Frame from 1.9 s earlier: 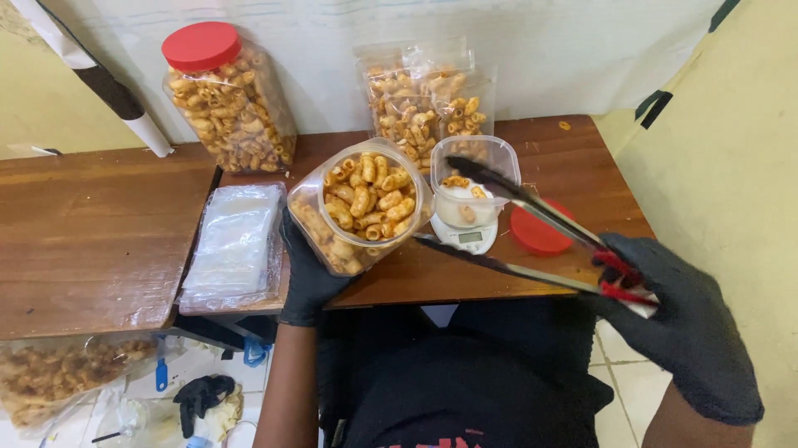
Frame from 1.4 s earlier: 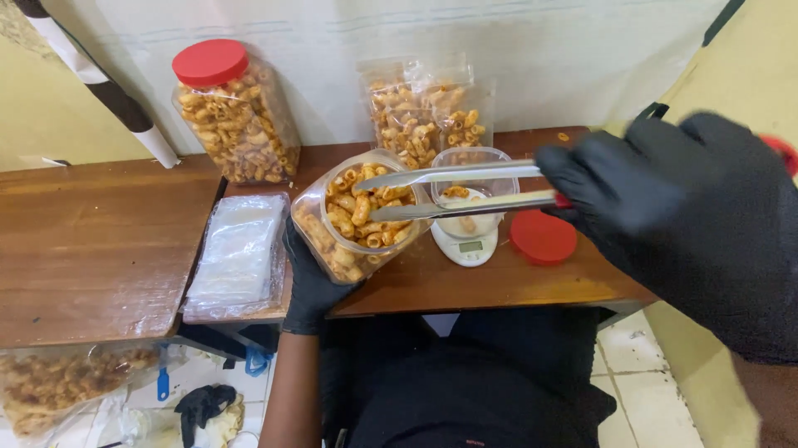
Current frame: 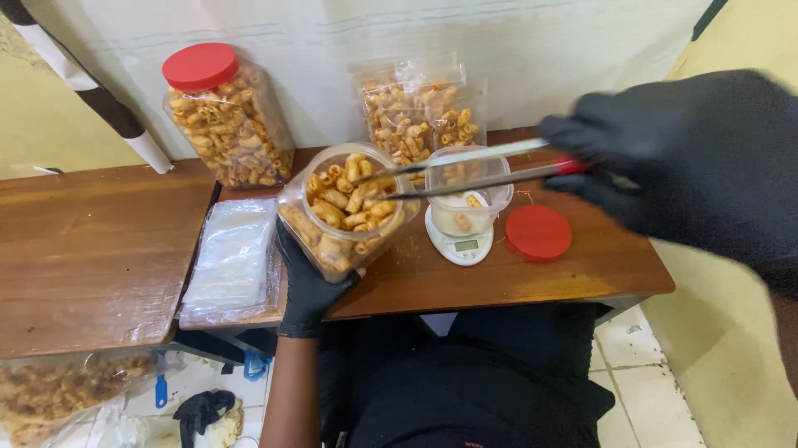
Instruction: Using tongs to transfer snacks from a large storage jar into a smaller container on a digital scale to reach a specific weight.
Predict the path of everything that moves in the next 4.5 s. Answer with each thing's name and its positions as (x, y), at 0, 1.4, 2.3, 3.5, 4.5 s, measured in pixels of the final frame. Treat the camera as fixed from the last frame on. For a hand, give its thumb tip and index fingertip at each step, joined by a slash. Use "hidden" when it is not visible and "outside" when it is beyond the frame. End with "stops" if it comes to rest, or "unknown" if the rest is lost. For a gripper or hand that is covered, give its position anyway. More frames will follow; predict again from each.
metal tongs with red handle: (499, 167) (438, 190) (545, 154) (510, 182) (434, 182)
right hand: (561, 176)/(553, 134) (475, 206)/(524, 198) (589, 186)/(613, 180) (575, 222)/(578, 158) (482, 204)/(490, 171)

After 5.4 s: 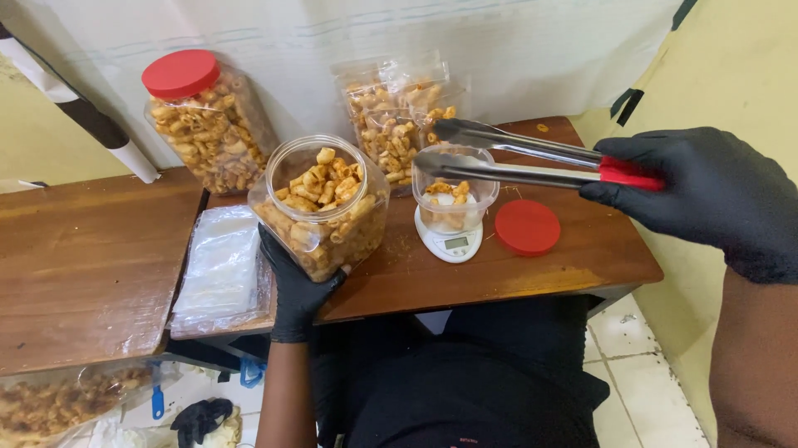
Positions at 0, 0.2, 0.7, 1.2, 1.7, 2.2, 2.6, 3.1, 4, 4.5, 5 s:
metal tongs with red handle: (542, 162) (510, 175) (465, 176) (452, 191) (418, 193) (504, 160) (535, 175) (568, 145) (589, 208) (461, 205) (434, 212)
open clear plastic snack jar: (318, 212) (322, 213) (327, 216) (333, 217) (333, 217) (327, 218) (325, 215) (326, 215) (325, 212) (327, 214) (334, 216)
left hand: (348, 269)/(260, 226) (350, 270)/(261, 224) (352, 274)/(265, 224) (353, 276)/(266, 223) (355, 277)/(269, 222) (350, 272)/(264, 219) (349, 271)/(267, 221) (349, 272)/(264, 224) (358, 286)/(264, 222) (354, 304)/(280, 219) (354, 275)/(267, 224)
right hand: (593, 193)/(600, 146) (578, 218)/(575, 151) (527, 215)/(525, 143) (537, 227)/(505, 153) (469, 210)/(495, 186) (562, 185)/(561, 142) (584, 202)/(593, 176) (604, 239)/(604, 189) (557, 271)/(491, 256) (491, 282)/(462, 270) (494, 245)/(493, 198)

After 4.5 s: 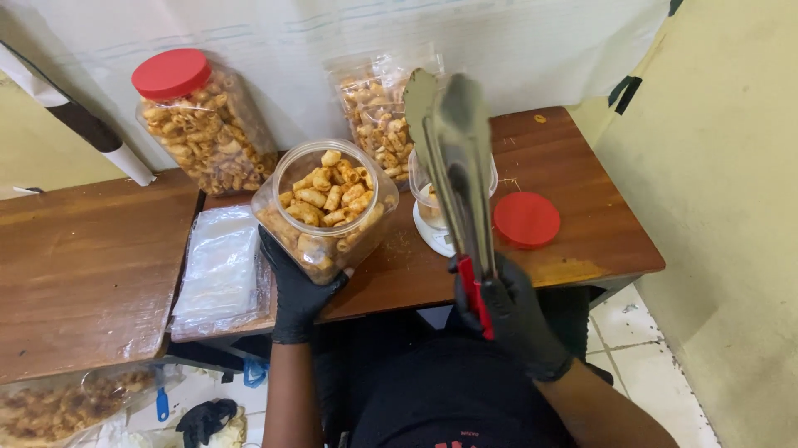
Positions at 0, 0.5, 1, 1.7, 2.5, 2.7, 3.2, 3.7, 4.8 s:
metal tongs with red handle: (459, 199) (431, 206) (402, 207) (409, 197) (433, 159) (425, 157) (434, 160) (425, 162) (523, 154)
open clear plastic snack jar: (324, 212) (331, 213) (337, 221) (332, 216) (326, 210) (325, 210) (325, 209) (330, 214) (320, 207)
left hand: (354, 301)/(276, 218) (353, 273)/(263, 224) (361, 271)/(275, 216) (357, 271)/(271, 214) (352, 269)/(262, 221) stops
right hand: (491, 277)/(461, 265) (492, 239)/(491, 191) (450, 215)/(462, 191) (467, 204)/(483, 197) (502, 169)/(486, 145) (496, 169)/(480, 142) (504, 175)/(485, 144) (481, 181)/(494, 146) (569, 167)/(588, 153)

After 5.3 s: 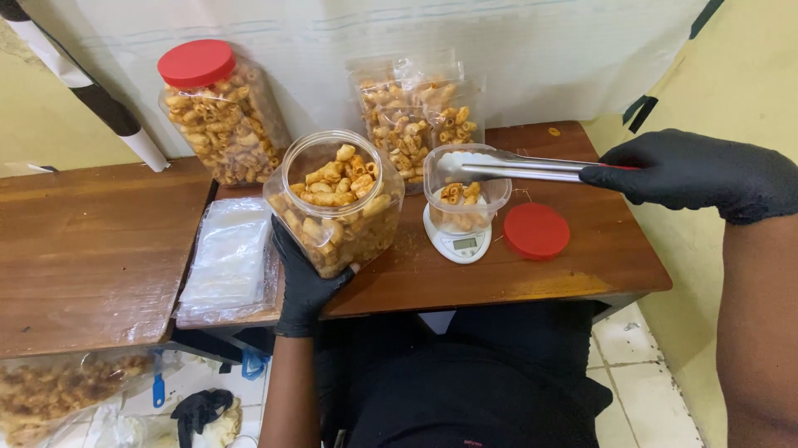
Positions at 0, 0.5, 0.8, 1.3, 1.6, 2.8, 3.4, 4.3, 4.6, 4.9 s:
metal tongs with red handle: (534, 168) (540, 170) (541, 167) (548, 167) (549, 170) (457, 179) (429, 173) (553, 158) (504, 171) (441, 171)
right hand: (576, 171)/(613, 201) (584, 173)/(636, 208) (585, 173)/(628, 203) (587, 175)/(615, 189) (588, 181)/(611, 186) (527, 197)/(518, 146) (485, 177)/(509, 169) (602, 179)/(613, 165) (586, 196)/(574, 141) (497, 195)/(502, 139)

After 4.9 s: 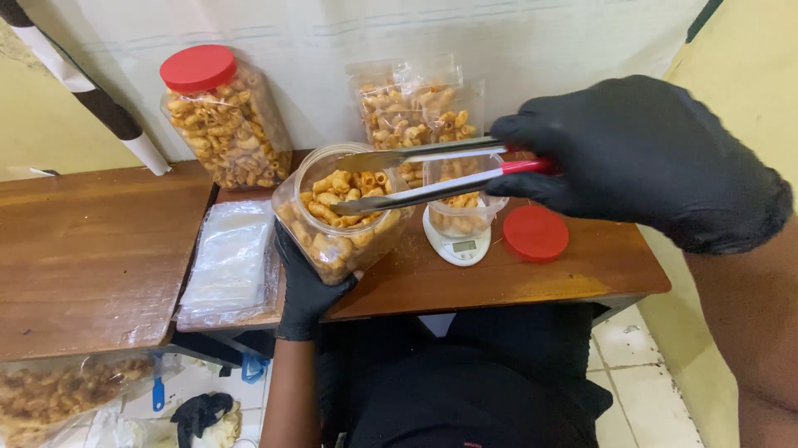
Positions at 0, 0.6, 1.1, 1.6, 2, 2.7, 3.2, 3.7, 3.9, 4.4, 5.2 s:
metal tongs with red handle: (443, 172) (380, 189) (436, 161) (548, 143) (559, 172) (495, 178) (442, 172) (453, 156) (503, 137) (566, 145) (474, 177)
right hand: (498, 195)/(502, 140) (418, 204)/(468, 174) (494, 167)/(512, 154) (600, 169)/(608, 131) (603, 193)/(619, 178) (562, 215)/(562, 152) (494, 187)/(531, 168) (528, 164)/(534, 136) (571, 148)/(577, 104) (615, 159)/(633, 139) (562, 202)/(543, 145)

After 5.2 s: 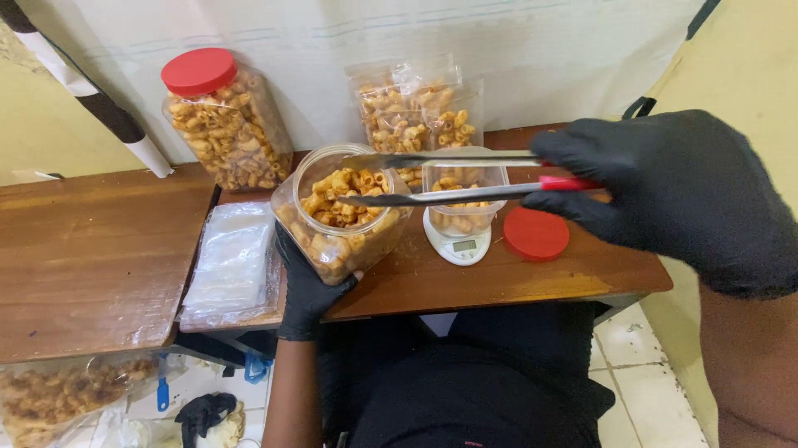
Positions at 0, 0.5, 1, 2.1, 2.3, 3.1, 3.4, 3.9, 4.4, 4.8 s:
metal tongs with red handle: (471, 177) (404, 187) (400, 181) (521, 249) (493, 310) (404, 366) (407, 368) (501, 285) (520, 211) (580, 197)
open clear plastic snack jar: (340, 214) (341, 216) (339, 216) (328, 206) (326, 205) stops
curved fried macaroni snack piece: hidden hidden hidden (362, 368) (362, 368) (362, 364) (364, 364) (403, 262) hidden hidden
right hand: (560, 200)/(540, 144) (444, 212)/(493, 203) (446, 199)/(507, 190) (576, 276)/(569, 244) (552, 330)/(540, 296) (428, 385)/(446, 367) (443, 384)/(465, 376) (551, 315)/(542, 293) (549, 248)/(558, 232) (596, 228)/(580, 246)

